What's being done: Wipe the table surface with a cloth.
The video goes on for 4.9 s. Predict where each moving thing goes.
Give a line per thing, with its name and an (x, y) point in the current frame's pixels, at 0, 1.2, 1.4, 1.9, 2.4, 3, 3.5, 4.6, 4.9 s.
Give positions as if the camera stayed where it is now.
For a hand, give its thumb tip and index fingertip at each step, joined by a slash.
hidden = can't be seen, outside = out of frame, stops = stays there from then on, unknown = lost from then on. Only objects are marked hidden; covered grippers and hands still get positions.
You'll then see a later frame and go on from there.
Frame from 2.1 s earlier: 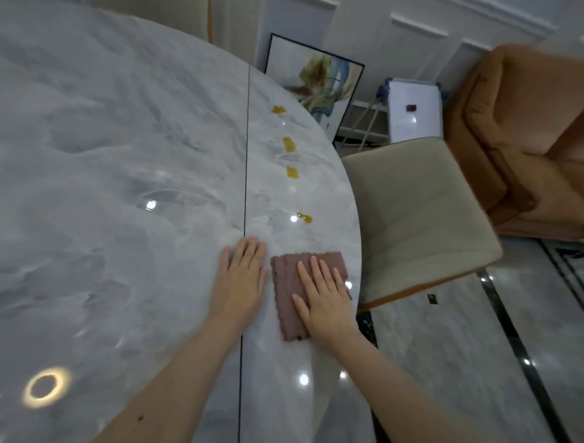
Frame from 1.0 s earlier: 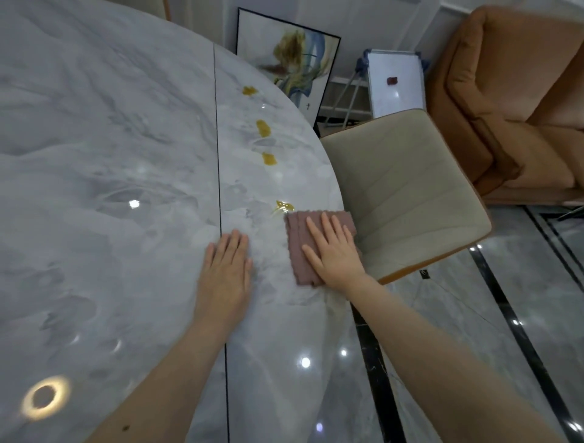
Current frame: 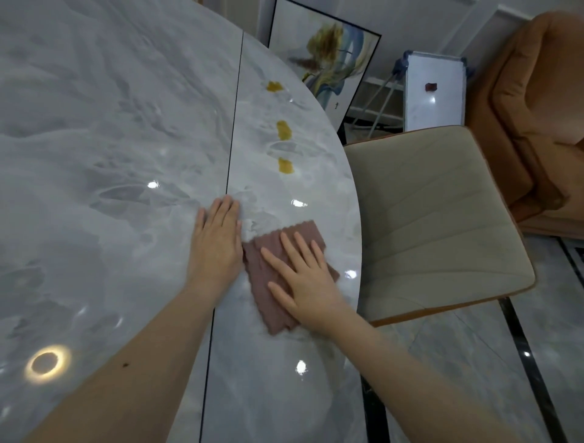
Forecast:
mauve cleaning cloth: (288, 273) (300, 171) (304, 175) (291, 180) (281, 175) (305, 151) (283, 94) (267, 131) (293, 175)
left hand: (237, 221)/(233, 203) (243, 156)/(235, 137) (243, 151)/(234, 136) (244, 147)/(234, 138) (230, 138)/(218, 124) (242, 109)/(229, 101) (237, 105)/(227, 102) (222, 132)/(211, 129) (212, 157)/(203, 151)
right hand: (270, 281)/(264, 248) (281, 170)/(280, 148) (295, 179)/(282, 158) (278, 186)/(265, 164) (273, 173)/(262, 166) (294, 134)/(296, 117) (272, 84)/(268, 66) (250, 125)/(246, 110) (279, 177)/(264, 162)

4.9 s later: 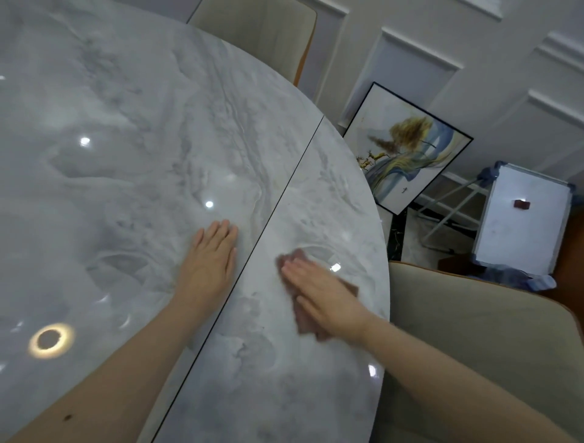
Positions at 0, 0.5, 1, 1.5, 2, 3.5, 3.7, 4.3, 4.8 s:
mauve cleaning cloth: (315, 295) (304, 323) (283, 324) (299, 322) (346, 440) hidden hidden hidden hidden
left hand: (232, 248)/(230, 233) (230, 258)/(231, 240) (234, 265)/(232, 252) (204, 331)/(208, 305) (194, 365)/(216, 317) unknown
right hand: (296, 293)/(288, 267) (284, 324)/(276, 291) (260, 325)/(256, 292) (276, 314)/(282, 281) (347, 435)/(333, 397) unknown

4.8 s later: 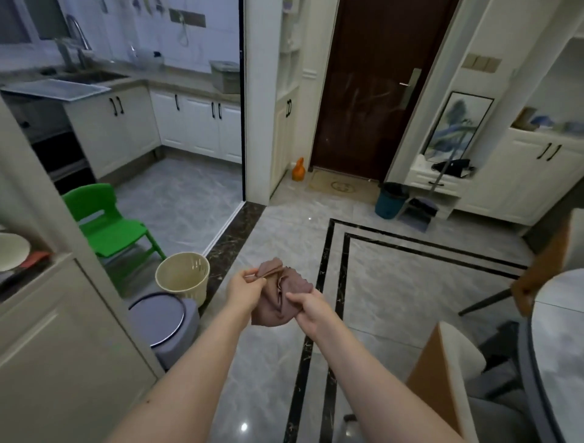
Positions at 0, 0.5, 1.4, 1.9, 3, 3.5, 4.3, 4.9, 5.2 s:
mauve cleaning cloth: (277, 293) (328, 218) (429, 181) (472, 176) (555, 153) outside outside stops
left hand: (264, 283)/(261, 271) (316, 203)/(314, 201) (416, 181)/(416, 184) (465, 169)/(466, 172) (548, 151)/(544, 152) (579, 147)/(577, 145) outside outside outside
right hand: (284, 298)/(285, 283) (335, 219)/(338, 211) (422, 176)/(426, 171) (480, 175)/(479, 173) (561, 152)/(562, 154) outside outside outside outside

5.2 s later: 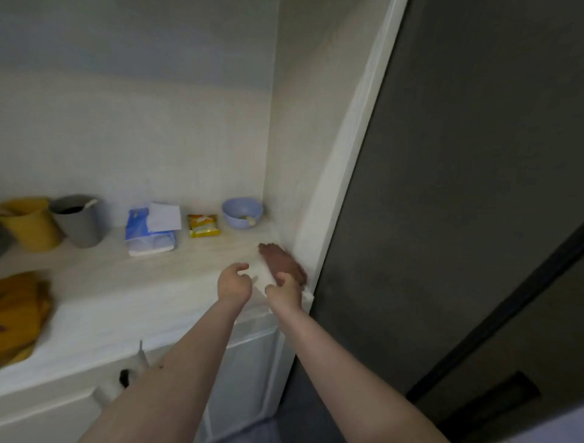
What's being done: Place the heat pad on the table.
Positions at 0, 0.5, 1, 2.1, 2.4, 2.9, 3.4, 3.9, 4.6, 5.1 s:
square wooden heat pad with flower cutout: (13, 312) (13, 312) outside (15, 323) (27, 320) outside hidden hidden hidden hidden
octagonal wooden heat pad with mesh center: hidden hidden hidden (39, 359) (57, 354) outside outside hidden hidden hidden
left hand: (240, 279)/(245, 268) (79, 316)/(71, 300) outside outside outside outside unknown
right hand: (268, 289)/(277, 274) (148, 309)/(158, 290) outside/(17, 298) (30, 312)/(62, 298) (35, 314)/(69, 296) outside outside unknown

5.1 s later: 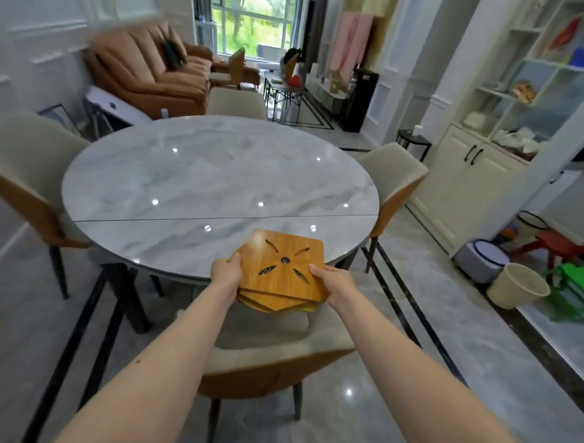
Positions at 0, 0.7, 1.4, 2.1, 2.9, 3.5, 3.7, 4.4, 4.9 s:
square wooden heat pad with flower cutout: (286, 262) (259, 238) (252, 242) (249, 244) (249, 238) stops
octagonal wooden heat pad with mesh center: (274, 301) (207, 239) (196, 225) (202, 227) (205, 227) (252, 230) (287, 234) (420, 241) (409, 210)
round smiley heat pad stacked on yellow pad: hidden (185, 224) (163, 219) (170, 218) (173, 218) (226, 216) (279, 264) (403, 267) (392, 228)
left hand: (236, 252)/(239, 265) (174, 232)/(174, 242) (161, 226)/(161, 235) (167, 226)/(168, 234) (171, 225)/(171, 233) (220, 224)/(220, 233) (254, 226)/(256, 234) (380, 234)/(389, 238) (373, 205)/(376, 210)
right hand: (307, 268)/(311, 268) (276, 235)/(279, 238) (269, 233)/(276, 234) (262, 234)/(271, 227) (242, 233)/(255, 227) (275, 229)/(284, 232) (307, 235)/(318, 239) (439, 243)/(440, 249) (426, 211)/(420, 217)

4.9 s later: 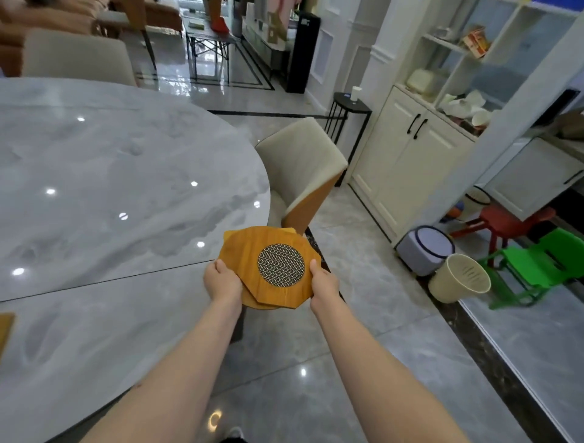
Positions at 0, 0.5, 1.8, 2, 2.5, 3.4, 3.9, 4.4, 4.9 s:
octagonal wooden heat pad with mesh center: (278, 266) (253, 192) (221, 166) (222, 166) (224, 164) (224, 161) (224, 161) (224, 161) hidden
round smiley heat pad stacked on yellow pad: (250, 301) (217, 199) (184, 184) (185, 183) (200, 174) (247, 164) (278, 125) (276, 88) (241, 70)
left hand: (214, 263)/(226, 265) (190, 198)/(197, 206) (152, 193)/(163, 193) (153, 191)/(163, 192) (177, 185)/(182, 184) (248, 181)/(245, 181) (275, 137)/(274, 138) (271, 94)/(273, 91) (237, 74)/(233, 79)
right hand: (311, 261)/(306, 266) (278, 181)/(274, 191) (221, 171)/(230, 157) (221, 171)/(230, 156) (233, 167)/(223, 154) (248, 145)/(244, 152) (283, 115)/(281, 116) (280, 82)/(278, 85) (244, 61)/(244, 65)

